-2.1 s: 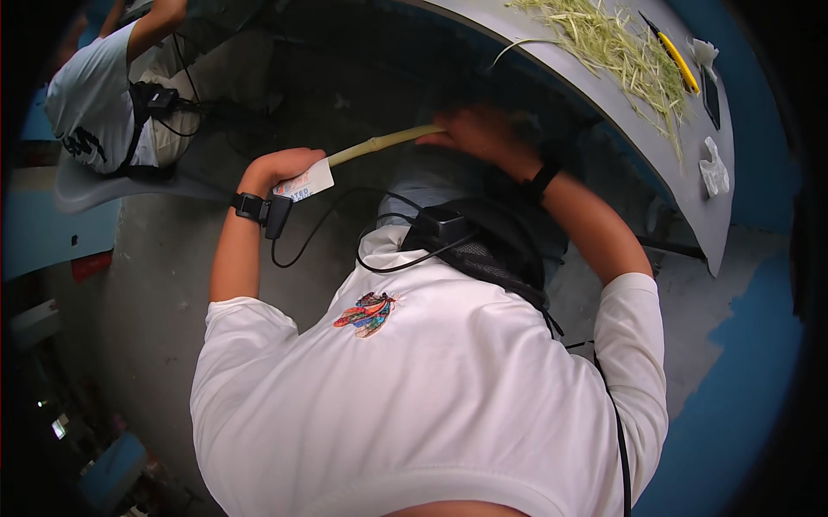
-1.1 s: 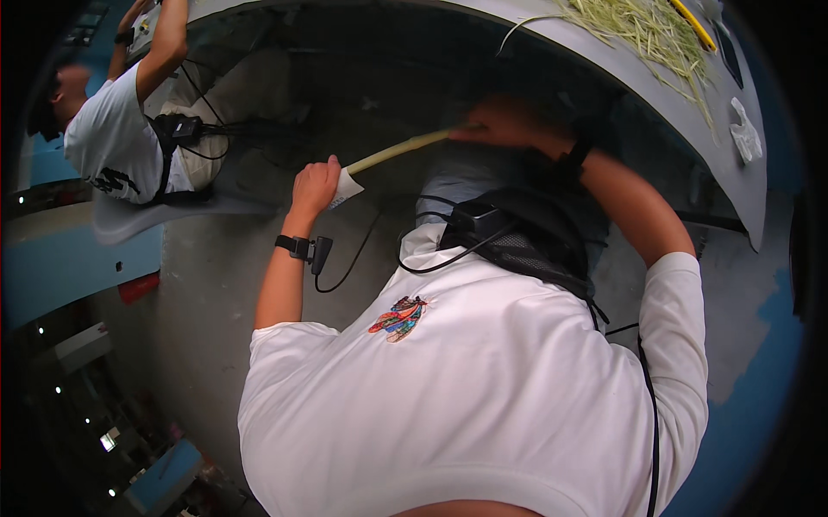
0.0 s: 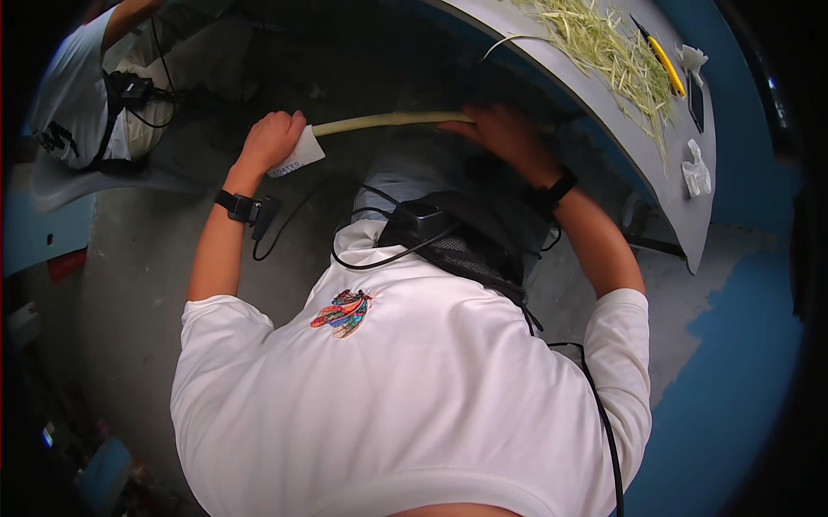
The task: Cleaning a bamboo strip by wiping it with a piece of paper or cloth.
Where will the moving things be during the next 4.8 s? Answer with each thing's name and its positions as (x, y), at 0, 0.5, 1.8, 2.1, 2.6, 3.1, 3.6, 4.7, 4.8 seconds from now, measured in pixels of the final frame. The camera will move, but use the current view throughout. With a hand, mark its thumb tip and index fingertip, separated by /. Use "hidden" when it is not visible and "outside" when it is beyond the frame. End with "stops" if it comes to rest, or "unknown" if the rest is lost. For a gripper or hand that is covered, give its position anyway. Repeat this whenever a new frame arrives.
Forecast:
peeled pale bamboo stick: (409, 118) (416, 134) (385, 139) (377, 134) (383, 138) (377, 133) (379, 136) (373, 130) (373, 130)
white printed piece of sandpaper: (300, 151) (313, 159) (346, 154) (360, 140) (348, 155) (360, 136) (336, 153) (329, 128) (330, 128)
left hand: (299, 116)/(291, 133) (310, 125)/(296, 151) (345, 128)/(336, 139) (357, 113)/(337, 134) (353, 129)/(346, 136) (359, 102)/(338, 126) (347, 130)/(343, 142) (325, 103)/(317, 105) (331, 105)/(323, 106)
right hand: (445, 132)/(473, 125) (453, 148)/(483, 147) (410, 151)/(441, 150) (410, 139)/(423, 150) (408, 151)/(436, 145) (405, 133)/(431, 170) (401, 146)/(432, 143) (415, 137)/(447, 162) (413, 138)/(446, 168)

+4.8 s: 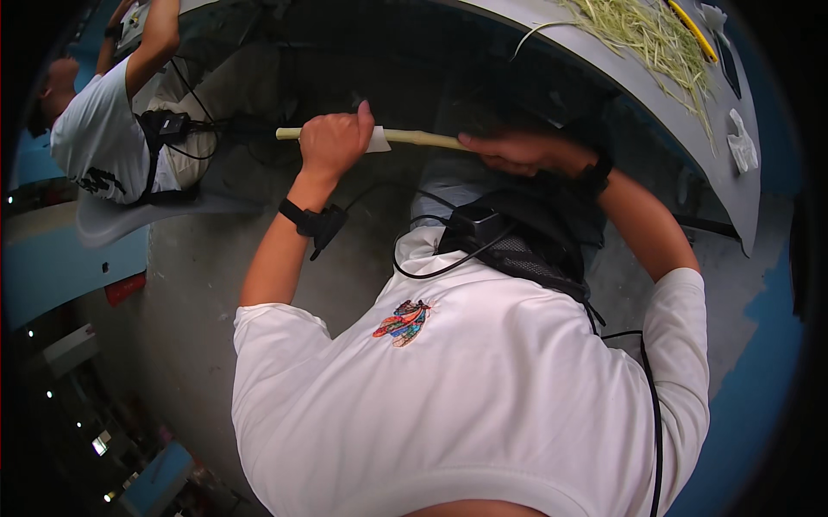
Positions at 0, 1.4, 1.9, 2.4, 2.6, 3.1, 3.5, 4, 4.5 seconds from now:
peeled pale bamboo stick: (419, 137) (432, 138) (428, 132) (434, 138) (435, 147) (441, 150) (435, 126) (427, 114) (435, 111)
white printed piece of sandpaper: (375, 140) (389, 161) (404, 142) (401, 152) (387, 167) (392, 163) (393, 137) (393, 128) (359, 138)
left hand: (372, 117)/(365, 118) (392, 136)/(386, 147) (398, 120)/(390, 130) (406, 138)/(393, 153) (409, 153)/(392, 173) (404, 144)/(407, 168) (389, 133)/(395, 125) (396, 131)/(391, 116) (360, 122)/(348, 129)
right hand: (460, 141)/(498, 166) (447, 152)/(476, 142) (448, 146)/(480, 141) (454, 152)/(481, 139) (456, 157)/(484, 141) (463, 159)/(491, 145) (464, 139)/(491, 130) (454, 128)/(488, 118) (468, 121)/(506, 119)

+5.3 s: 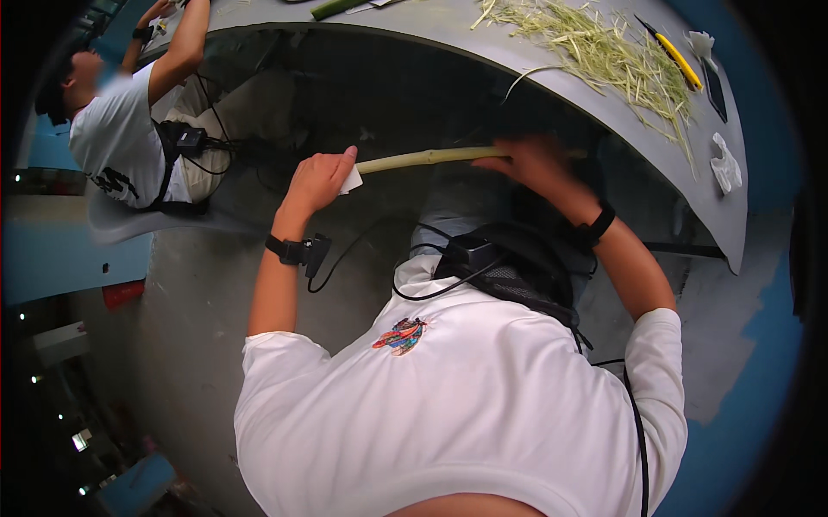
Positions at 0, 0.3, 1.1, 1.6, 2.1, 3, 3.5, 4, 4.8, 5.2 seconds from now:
peeled pale bamboo stick: (442, 155) (431, 164) (439, 169) (420, 177) (429, 188) (426, 185) stops
white printed piece of sandpaper: (349, 180) (368, 182) (361, 185) (393, 186) (382, 201) (388, 194) (394, 200) (399, 189) (398, 183) (384, 196)
left hand: (352, 155)/(344, 175) (377, 159)/(364, 180) (365, 163)/(351, 180) (393, 164)/(378, 183) (386, 170)/(389, 149) (399, 196)/(394, 181) (403, 186)/(397, 194) (401, 181)/(395, 180) (404, 177)/(394, 177) (398, 177)/(388, 194)
right hand: (475, 171)/(504, 161) (459, 175)/(476, 161) (487, 180)/(506, 169) (455, 187)/(475, 181) (473, 192)/(497, 193) (476, 189)/(498, 187) (469, 190)/(494, 179) (467, 186)/(488, 187) (459, 184)/(481, 189) (454, 190)/(477, 187)

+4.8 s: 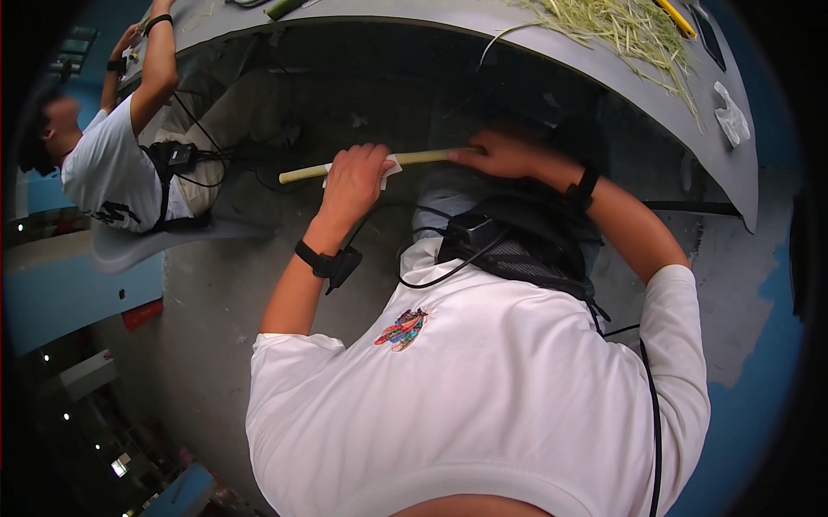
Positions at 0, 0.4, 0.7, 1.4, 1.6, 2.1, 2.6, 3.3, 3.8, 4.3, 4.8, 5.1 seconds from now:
peeled pale bamboo stick: (417, 158) (420, 161) (423, 166) (424, 166) (418, 156) (419, 160) (423, 157) (426, 166) (434, 148) (439, 157) (428, 139) (420, 148)
white printed piece of sandpaper: (388, 168) (377, 183) (385, 187) (367, 194) (387, 171) (368, 185) (388, 173) (366, 192) (343, 174) (351, 185) (345, 163) (347, 154)
left hand: (393, 162)/(383, 163) (388, 162)/(382, 180) (394, 170)/(387, 187) (392, 166)/(385, 193) (394, 164)/(389, 172) (390, 164)/(383, 177) (395, 159)/(391, 161) (393, 167)/(393, 185) (353, 165)/(344, 166) (346, 161)/(337, 176) (338, 144)/(329, 167) (336, 135)/(324, 159)
right hand: (452, 161)/(477, 162) (447, 168)/(472, 161) (450, 171)/(472, 161) (451, 171)/(470, 153) (452, 158)/(481, 153) (444, 164)/(479, 164) (451, 158)/(479, 163) (454, 172)/(482, 160) (497, 153)/(511, 136) (481, 155)/(517, 150) (478, 143)/(507, 135) (483, 149)/(516, 159)

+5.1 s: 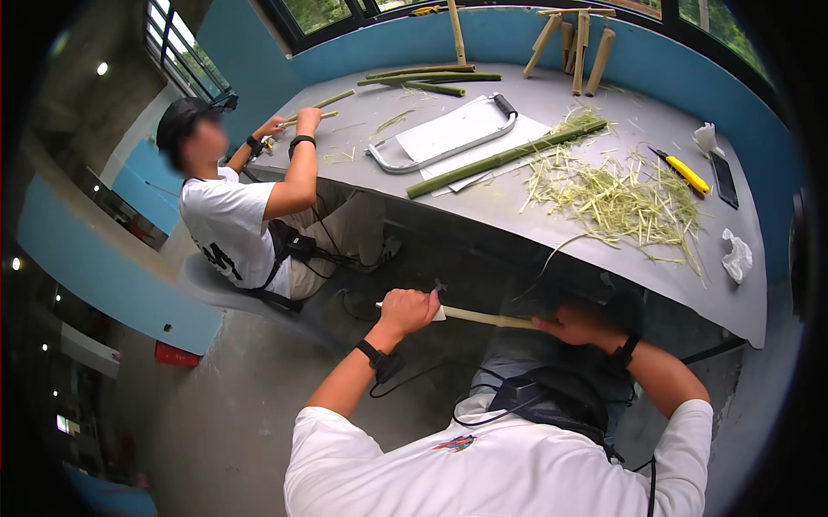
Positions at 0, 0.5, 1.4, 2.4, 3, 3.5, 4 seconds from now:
white printed piece of sandpaper: (437, 313) (419, 338) (434, 317) (438, 297) (440, 323) (451, 317) (457, 322)
left hand: (434, 296)/(419, 311) (435, 325)/(426, 338) (437, 301)/(422, 310) (439, 305)/(437, 295) (442, 314)/(434, 317) (451, 295)/(437, 306) (459, 299)/(442, 315)
right hand: (535, 325)/(560, 333) (533, 323)/(561, 316) (531, 325)/(560, 348) (529, 323)/(553, 323) (519, 325)/(544, 342) (516, 320)/(539, 341) (515, 322)/(538, 325)

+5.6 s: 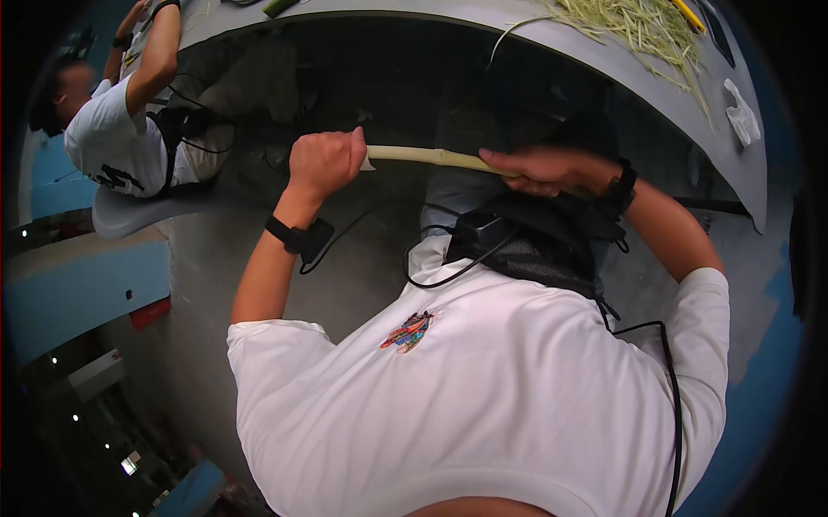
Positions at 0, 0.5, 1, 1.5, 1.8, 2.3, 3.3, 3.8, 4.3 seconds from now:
peeled pale bamboo stick: (442, 156) (451, 151) (442, 146) (416, 147) (421, 147) (407, 150) (419, 155) (421, 149) (413, 155)
white printed piece of sandpaper: (366, 162) (369, 175) (354, 187) (374, 165) (376, 154) (370, 175) (387, 165) (356, 176) (381, 168)
left hand: (360, 133)/(344, 157) (368, 145)/(354, 164) (373, 148)/(364, 164) (376, 133)/(361, 154) (381, 156)/(370, 154) (368, 141)/(351, 168) (384, 136)/(365, 160) (379, 147)/(371, 170) (379, 138)/(361, 160)
right hand: (484, 155)/(525, 189) (495, 157)/(535, 157) (466, 158)/(506, 155) (475, 157)/(492, 152) (486, 154)/(506, 145) (470, 155)/(496, 148) (465, 149)/(506, 176) (451, 157)/(482, 147) (455, 154)/(496, 177)

